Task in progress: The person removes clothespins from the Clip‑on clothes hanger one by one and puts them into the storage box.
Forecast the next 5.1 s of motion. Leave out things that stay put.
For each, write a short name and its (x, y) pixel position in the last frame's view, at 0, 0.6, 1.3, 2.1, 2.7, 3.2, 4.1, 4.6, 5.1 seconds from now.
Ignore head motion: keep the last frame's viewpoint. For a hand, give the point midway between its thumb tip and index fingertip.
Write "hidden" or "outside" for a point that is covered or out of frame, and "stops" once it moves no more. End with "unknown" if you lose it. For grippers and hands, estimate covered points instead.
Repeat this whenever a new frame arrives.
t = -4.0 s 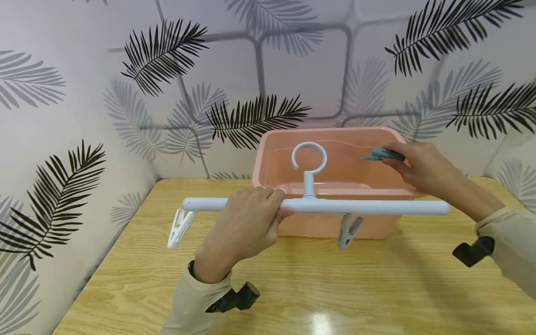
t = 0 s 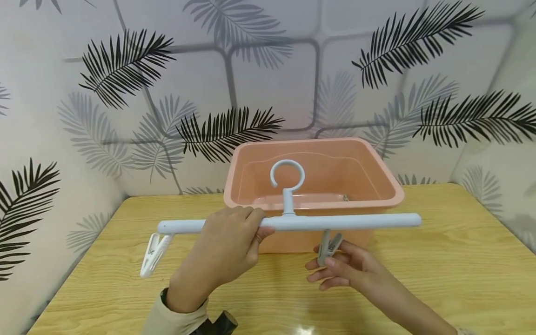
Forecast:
gray clothespin: (327, 248) (341, 248) (346, 248) (353, 243) (367, 244) (367, 239) (364, 243) stops
right hand: (318, 247) (329, 241) (340, 246) (341, 240) (357, 243) stops

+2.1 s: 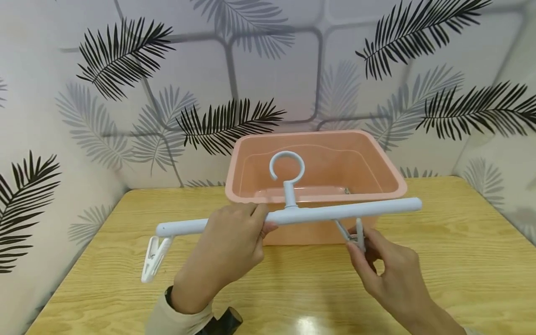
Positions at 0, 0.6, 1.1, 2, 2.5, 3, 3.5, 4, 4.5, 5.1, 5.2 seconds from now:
gray clothespin: (355, 237) (369, 238) (370, 233) (367, 237) (366, 238) (366, 239) (364, 238) (367, 239) (378, 232) (398, 185) (396, 181)
right hand: (343, 234) (360, 237) (362, 234) (361, 235) (359, 236) (362, 238) (359, 237) (362, 238) (375, 233) (388, 188) (385, 184)

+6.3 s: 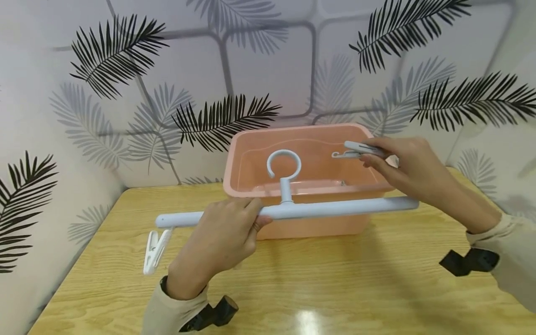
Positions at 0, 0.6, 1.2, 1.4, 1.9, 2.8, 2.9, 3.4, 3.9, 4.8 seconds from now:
light blue clip-on hanger: (289, 211) (289, 212) (289, 211) (287, 210) (288, 210) (296, 205) (296, 203) (301, 198) (302, 203) (318, 193)
gray clothespin: (360, 151) (346, 145) (343, 145) hidden hidden hidden hidden hidden hidden hidden
left hand: (263, 218) (263, 217) (263, 218) (261, 217) (262, 216) (269, 212) (270, 210) (275, 208) (276, 209) (273, 253)
right hand: (354, 158) (340, 152) (336, 151) (334, 149) (331, 155) (330, 191) (327, 192) (331, 190) (341, 205) (354, 197)

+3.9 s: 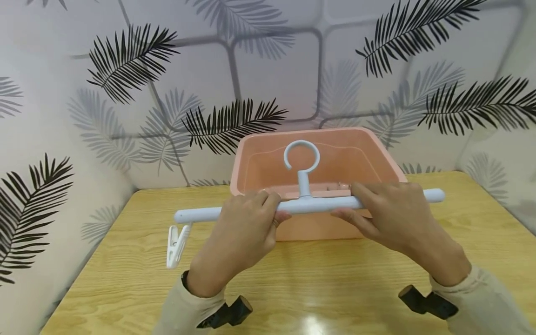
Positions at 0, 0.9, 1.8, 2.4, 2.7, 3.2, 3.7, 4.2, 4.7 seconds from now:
light blue clip-on hanger: (308, 205) (324, 195) (319, 198) (327, 193) (327, 196) (325, 196) (325, 198) (316, 202) (318, 204)
yellow clothespin: hidden (269, 227) (263, 232) (270, 223) (268, 227) (270, 227) (261, 225) (261, 224) (258, 228)
pale pink clothespin: hidden (243, 229) (227, 232) (228, 218) (230, 225) (228, 224) (233, 222) (223, 234) (225, 234)
left hand: (283, 210) (279, 254) (273, 211) (280, 226) (278, 226) (282, 226) (272, 226) (267, 222) (264, 231)
right hand: (347, 207) (360, 199) (356, 204) (363, 200) (363, 201) (361, 202) (361, 201) (351, 206) (356, 205)

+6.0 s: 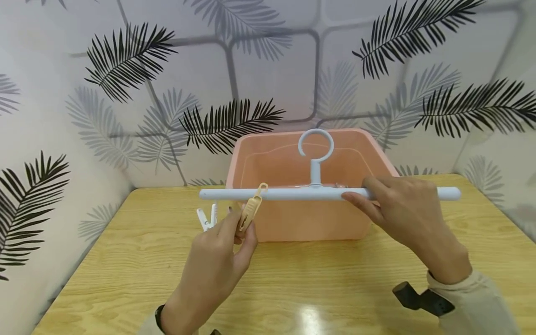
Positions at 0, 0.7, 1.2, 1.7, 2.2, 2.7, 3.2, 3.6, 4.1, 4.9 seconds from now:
light blue clip-on hanger: (322, 194) (324, 193) (329, 195) (346, 185) (351, 186) (348, 191) (346, 194) (343, 196) (340, 193) (333, 192)
yellow clothespin: (250, 211) (248, 205) (243, 197) (227, 172) (219, 159) (237, 158) (243, 150) (255, 171) hidden hidden
pale pink clothespin: hidden hidden (251, 229) (258, 213) (264, 216) (263, 225) (262, 230) (260, 233) (256, 231) (247, 230)
left hand: (252, 221) (249, 216) (246, 205) (232, 185) (222, 176) (236, 172) (244, 163) (251, 152) (257, 161) (272, 265)
right hand: (357, 198) (359, 197) (364, 197) (377, 190) (386, 190) (380, 192) (379, 194) (374, 196) (374, 194) (368, 193)

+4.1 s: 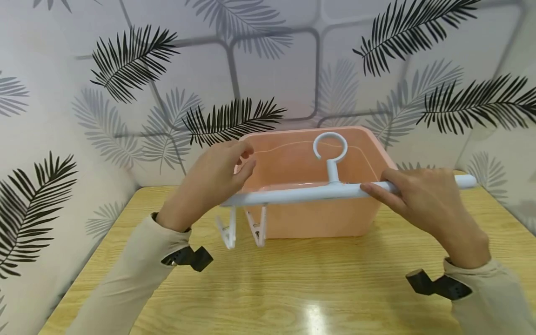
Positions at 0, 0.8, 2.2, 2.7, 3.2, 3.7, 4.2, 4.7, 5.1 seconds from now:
light blue clip-on hanger: (340, 191) (333, 189) (338, 202) (329, 206) (325, 205) (332, 201) (336, 205) (339, 205) (345, 210)
pale pink clothespin: (258, 228) (249, 227) (244, 236) (242, 230) (239, 232) (243, 231) (244, 230) (247, 232) (248, 203)
left hand: (258, 160) (274, 261) (259, 238) (249, 230) (247, 232) (247, 239) (249, 235) (249, 240) (247, 215)
right hand: (374, 191) (368, 190) (373, 202) (363, 206) (360, 205) (365, 203) (370, 205) (374, 208) (378, 213)

